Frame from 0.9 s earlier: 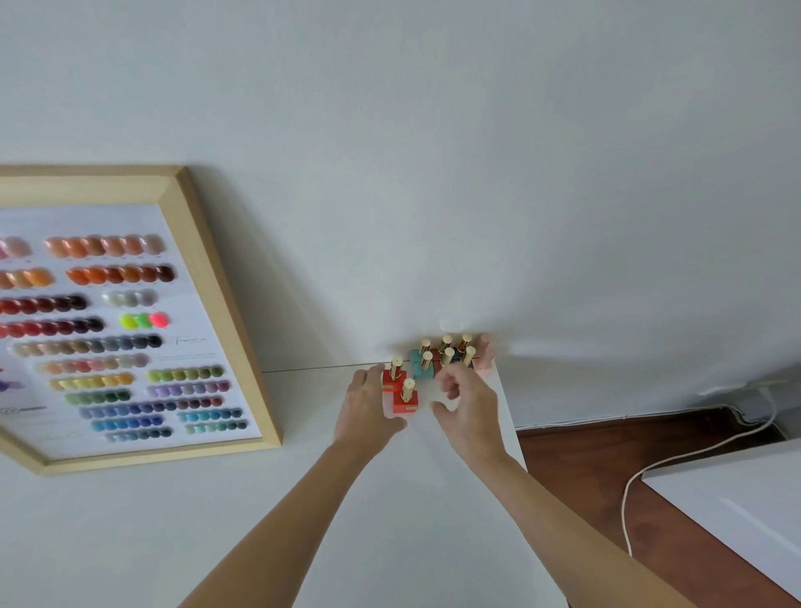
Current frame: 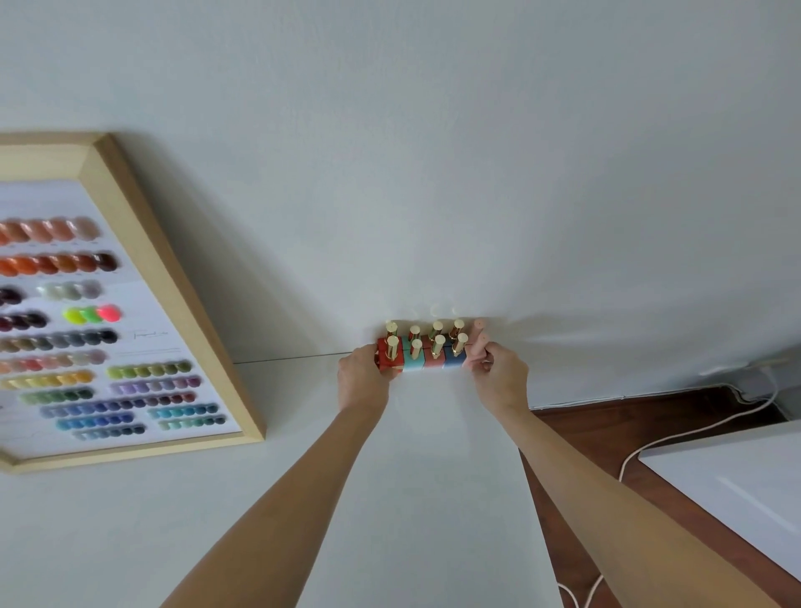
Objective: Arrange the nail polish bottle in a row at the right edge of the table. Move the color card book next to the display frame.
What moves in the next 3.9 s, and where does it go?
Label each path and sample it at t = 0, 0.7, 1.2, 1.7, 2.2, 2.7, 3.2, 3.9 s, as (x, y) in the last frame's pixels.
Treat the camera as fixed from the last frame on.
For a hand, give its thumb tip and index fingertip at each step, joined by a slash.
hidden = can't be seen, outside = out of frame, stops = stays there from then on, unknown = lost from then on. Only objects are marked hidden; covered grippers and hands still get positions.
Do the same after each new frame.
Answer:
left hand: (392, 365)/(389, 362) (347, 437)/(322, 393) outside unknown
right hand: (479, 362)/(473, 357) (432, 427)/(439, 388) (114, 598)/(127, 542) outside outside outside outside outside

